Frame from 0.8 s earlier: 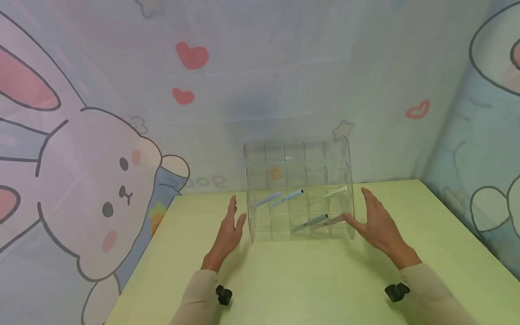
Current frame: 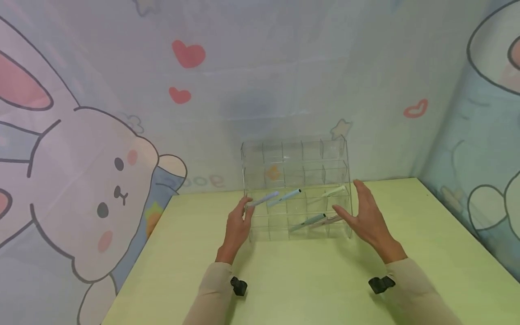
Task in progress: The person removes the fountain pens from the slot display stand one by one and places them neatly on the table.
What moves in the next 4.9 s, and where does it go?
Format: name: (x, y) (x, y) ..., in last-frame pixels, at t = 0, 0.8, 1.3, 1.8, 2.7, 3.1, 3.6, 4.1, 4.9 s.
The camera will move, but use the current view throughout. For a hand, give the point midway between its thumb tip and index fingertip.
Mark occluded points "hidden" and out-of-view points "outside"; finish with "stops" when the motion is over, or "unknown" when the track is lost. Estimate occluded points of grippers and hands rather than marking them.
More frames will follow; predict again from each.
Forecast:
pale green fountain pen: (327, 194) (327, 194) (327, 194) (327, 196) (329, 192) (332, 191) (335, 182) (335, 184) (327, 190)
right hand: (338, 191) (328, 183) (327, 180) (326, 185) (330, 185) (335, 184) (340, 176) (340, 177) (328, 180)

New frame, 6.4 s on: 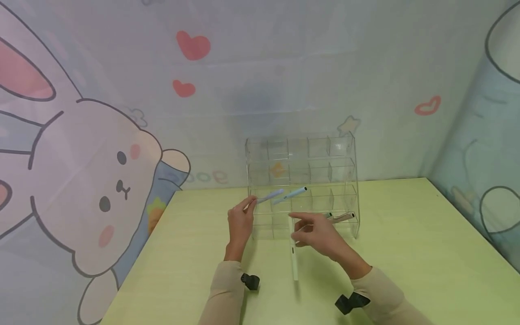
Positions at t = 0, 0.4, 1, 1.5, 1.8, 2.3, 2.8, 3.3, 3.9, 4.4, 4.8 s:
pale green fountain pen: (293, 248) (289, 269) (285, 279) (286, 283) stops
right hand: (287, 222) (282, 241) (281, 251) (280, 256) (281, 255) (280, 255) (280, 255) (281, 249) (292, 220) (301, 200) (302, 190)

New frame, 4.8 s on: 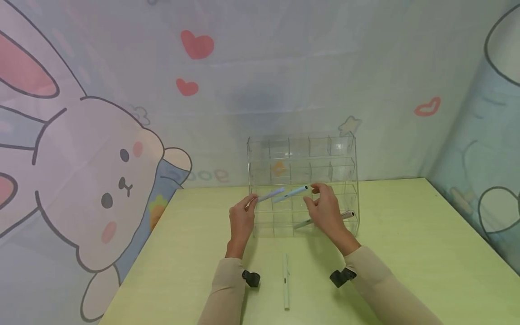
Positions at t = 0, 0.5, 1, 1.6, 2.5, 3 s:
light blue fountain pen: (291, 194) (291, 194) (291, 194) (291, 192) (304, 183) (312, 184)
right hand: (303, 189) (299, 185) (295, 187) (292, 187) (306, 178) (315, 177)

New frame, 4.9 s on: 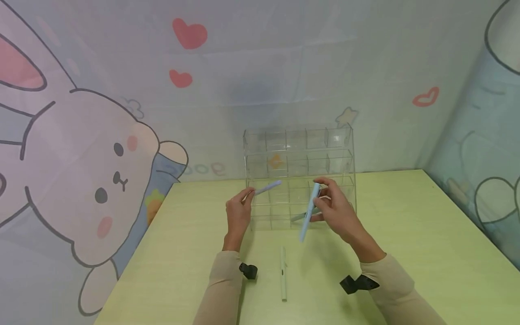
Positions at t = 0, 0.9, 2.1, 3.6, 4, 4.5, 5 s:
light blue fountain pen: (310, 211) (304, 238) (296, 262) (294, 271) stops
right hand: (309, 188) (298, 212) (291, 236) (287, 245) stops

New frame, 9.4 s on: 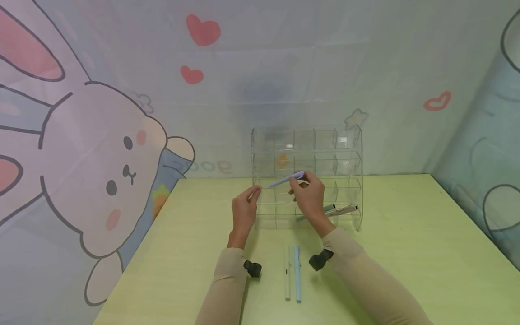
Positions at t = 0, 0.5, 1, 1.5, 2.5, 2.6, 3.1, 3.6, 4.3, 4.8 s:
lavender fountain pen: (286, 181) (297, 179) (307, 194) (316, 197) (318, 215) (317, 220) (317, 234) (315, 246) (313, 261) (310, 265)
right hand: (288, 175) (301, 174) (308, 186) (318, 184) (313, 191) (312, 194) (310, 206) (308, 218) (303, 233) (302, 239)

